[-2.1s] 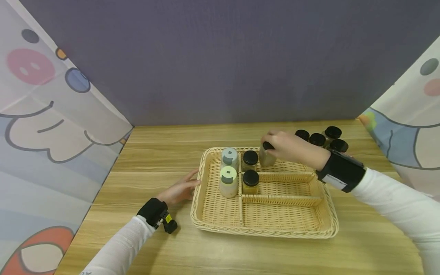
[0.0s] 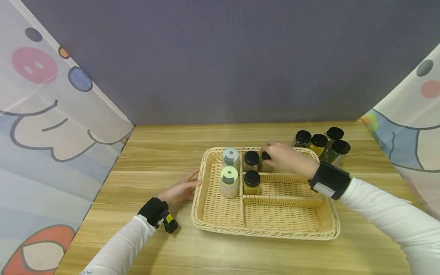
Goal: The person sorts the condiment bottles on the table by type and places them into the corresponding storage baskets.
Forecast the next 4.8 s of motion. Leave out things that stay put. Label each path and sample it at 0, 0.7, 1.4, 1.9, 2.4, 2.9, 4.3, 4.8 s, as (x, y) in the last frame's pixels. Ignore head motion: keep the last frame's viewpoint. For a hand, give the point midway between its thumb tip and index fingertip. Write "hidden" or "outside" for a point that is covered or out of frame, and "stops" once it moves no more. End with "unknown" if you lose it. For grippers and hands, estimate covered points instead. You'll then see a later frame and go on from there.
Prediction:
right hand: (263, 160) (263, 161) (262, 162) (262, 161) (261, 160) (263, 154) (285, 137) (293, 133)

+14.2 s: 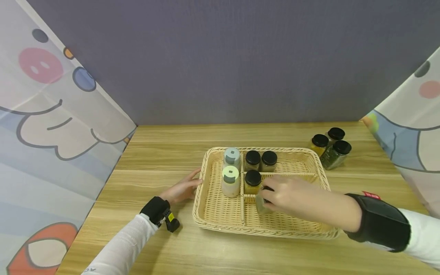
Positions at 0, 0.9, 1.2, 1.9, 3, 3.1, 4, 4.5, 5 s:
black-lidded jar of green herbs: (263, 202) (252, 210) (252, 210) (251, 209) (250, 209) (250, 209) (255, 209) stops
right hand: (264, 205) (253, 215) (251, 214) (249, 215) (248, 212) (248, 212) (248, 200) (264, 174) (287, 149)

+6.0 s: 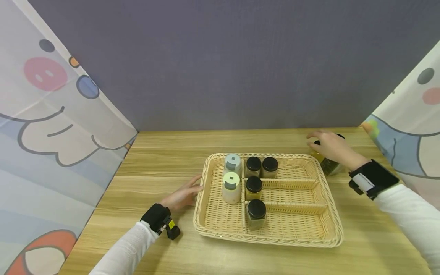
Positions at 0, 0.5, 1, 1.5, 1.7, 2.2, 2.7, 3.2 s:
right hand: (311, 140) (315, 144) (316, 148) (316, 148) (316, 148) (314, 149) (316, 142) (318, 138)

